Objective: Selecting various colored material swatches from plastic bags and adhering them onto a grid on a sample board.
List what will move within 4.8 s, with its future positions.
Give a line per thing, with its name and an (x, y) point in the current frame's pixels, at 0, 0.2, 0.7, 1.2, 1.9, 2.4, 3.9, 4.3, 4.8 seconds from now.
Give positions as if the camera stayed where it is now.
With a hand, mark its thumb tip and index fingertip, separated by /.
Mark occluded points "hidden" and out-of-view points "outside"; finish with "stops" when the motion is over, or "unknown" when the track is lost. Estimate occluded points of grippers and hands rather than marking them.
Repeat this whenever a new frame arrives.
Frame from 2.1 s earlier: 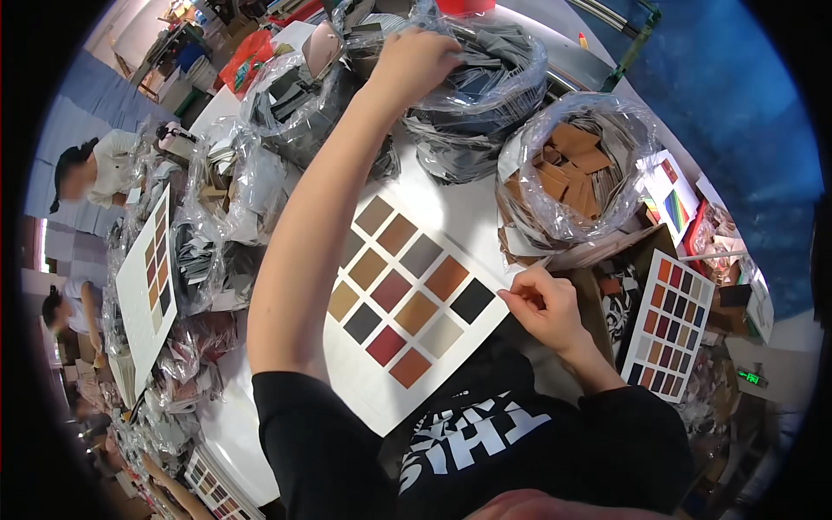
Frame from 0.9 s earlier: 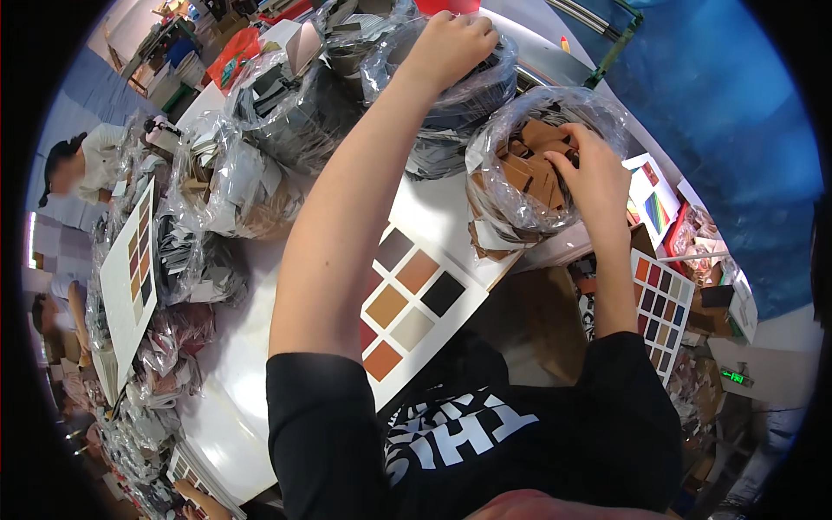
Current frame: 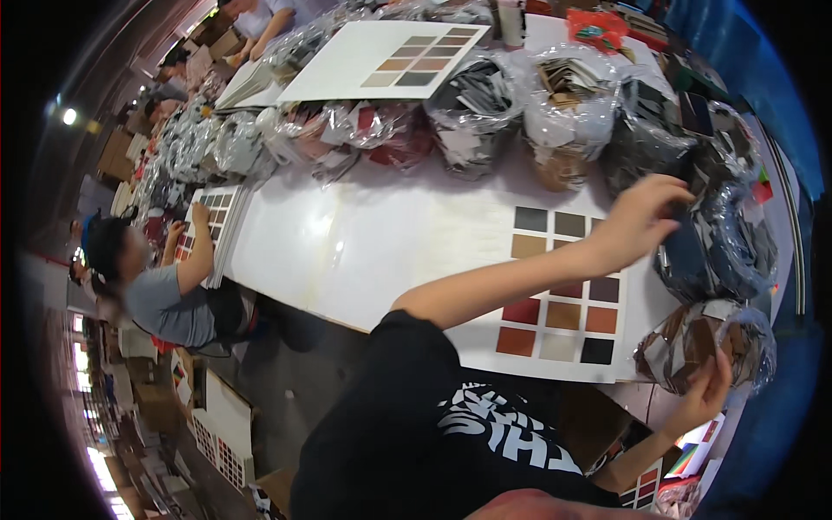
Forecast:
brown swatch: (703, 341) (611, 303) (505, 258) (490, 258) (489, 259) (487, 251) (490, 252) (490, 252) (485, 238)
dark blue swatch: (676, 211) (502, 237) (433, 294) (472, 296) (473, 283) (472, 273) (492, 223) (486, 218) (491, 210)
left hand: (671, 225)/(682, 188) (489, 231)/(496, 210) (411, 285)/(414, 278) (462, 288)/(457, 279) (463, 276)/(460, 273) (452, 265)/(455, 261) (470, 249)/(478, 224) (498, 256)/(506, 223) (510, 362)/(529, 325)
right hand: (708, 363)/(718, 350) (631, 316)/(635, 311) (521, 253)/(526, 260) (504, 251)/(509, 257) (502, 253)/(507, 260) (501, 263)/(502, 254) (506, 223)/(520, 226) (586, 278)/(595, 269) (625, 312)/(629, 294)

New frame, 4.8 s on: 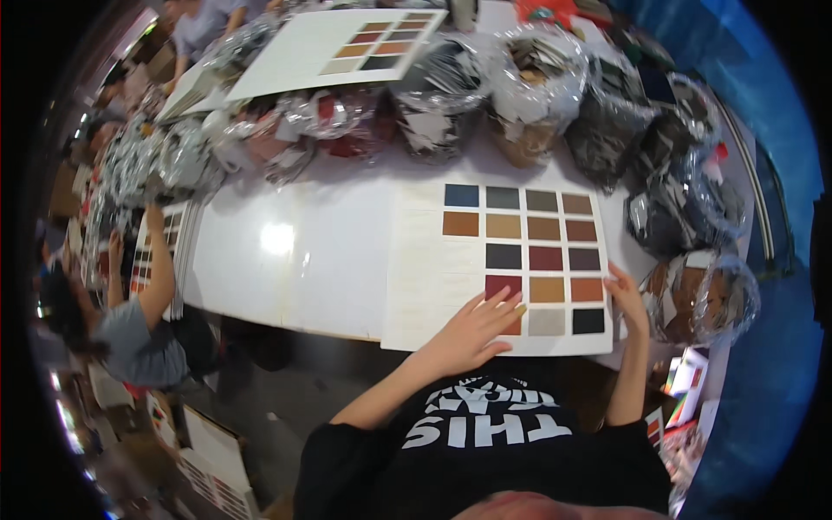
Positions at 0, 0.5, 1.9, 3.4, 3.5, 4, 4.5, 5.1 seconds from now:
white sample board with many swatches: (491, 260) (242, 268) stops
white sample board with fewer swatches: (335, 52) (335, 52) (322, 58) (475, 264) (479, 263) (474, 267) stops
brown swatch: (460, 224) (231, 241) stops
dark blue swatch: (462, 195) (237, 219) stops
left hand: (509, 345)/(521, 305) (440, 352)/(430, 320) (424, 338)/(441, 327) (363, 293)/(370, 287) (367, 291)/(369, 284) (278, 170)/(276, 161) (279, 126)/(269, 124) (281, 124)/(266, 124)
right hand: (603, 280)/(604, 262) (375, 283)/(376, 255) (415, 54)/(404, 67) (587, 328)/(592, 300) (587, 328)/(592, 301) (576, 257)/(576, 237) (355, 125)/(348, 111) (345, 102)/(348, 94)

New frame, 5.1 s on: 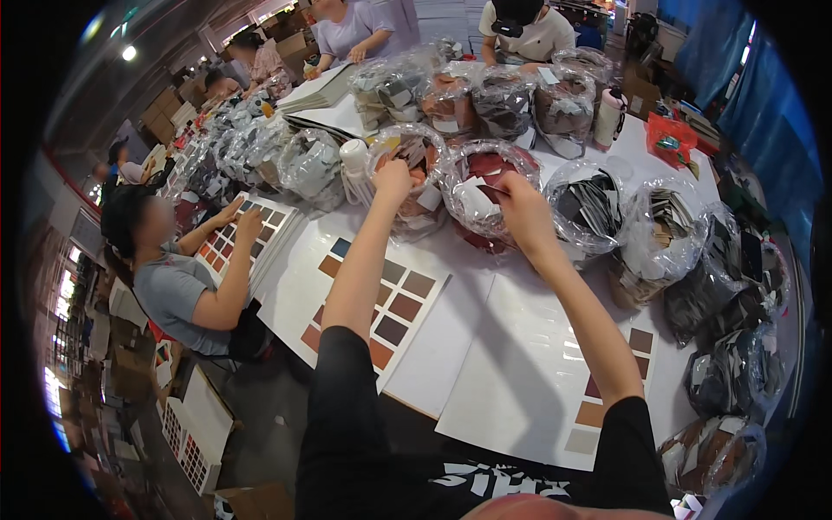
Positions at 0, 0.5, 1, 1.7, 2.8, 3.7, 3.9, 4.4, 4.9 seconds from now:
dark red swatch: (494, 194) (619, 433) (619, 417) (555, 403) stops
orange swatch: hidden (409, 152) (401, 156) (528, 439) (531, 433) (543, 431) stops
left hand: (420, 179)/(405, 171) (408, 166)/(395, 167) (404, 158)/(398, 147) (522, 432)/(523, 429) (526, 428)/(521, 426) (505, 440)/(518, 425) (510, 449)/(524, 430) stops
right hand: (504, 198)/(507, 192) (626, 436)/(629, 436) (625, 426)/(626, 424) (566, 406)/(569, 412) (565, 412)/(571, 410) (555, 436)/(557, 442) (555, 435)/(556, 442) (554, 440)/(560, 436) (550, 449)/(557, 429)

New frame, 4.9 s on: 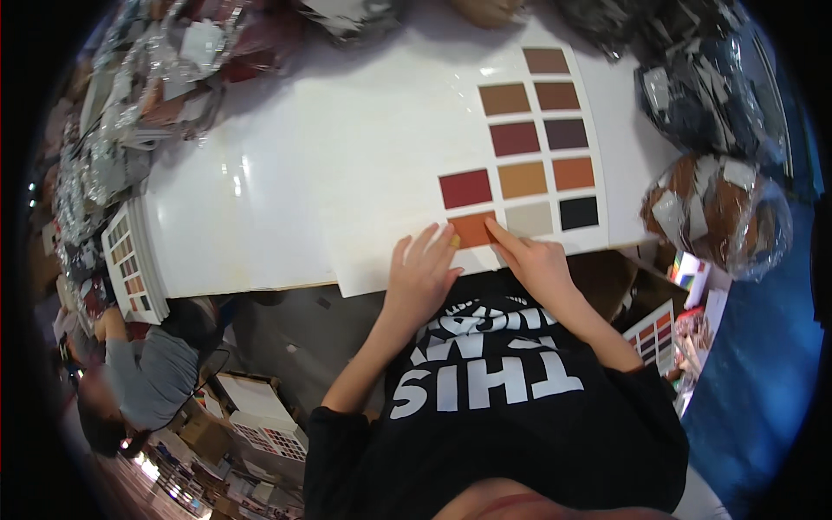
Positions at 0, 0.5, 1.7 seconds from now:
left hand: (455, 271)/(456, 239) (224, 46)/(225, 31) outside
right hand: (499, 248)/(492, 220) (488, 205)/(477, 185) outside

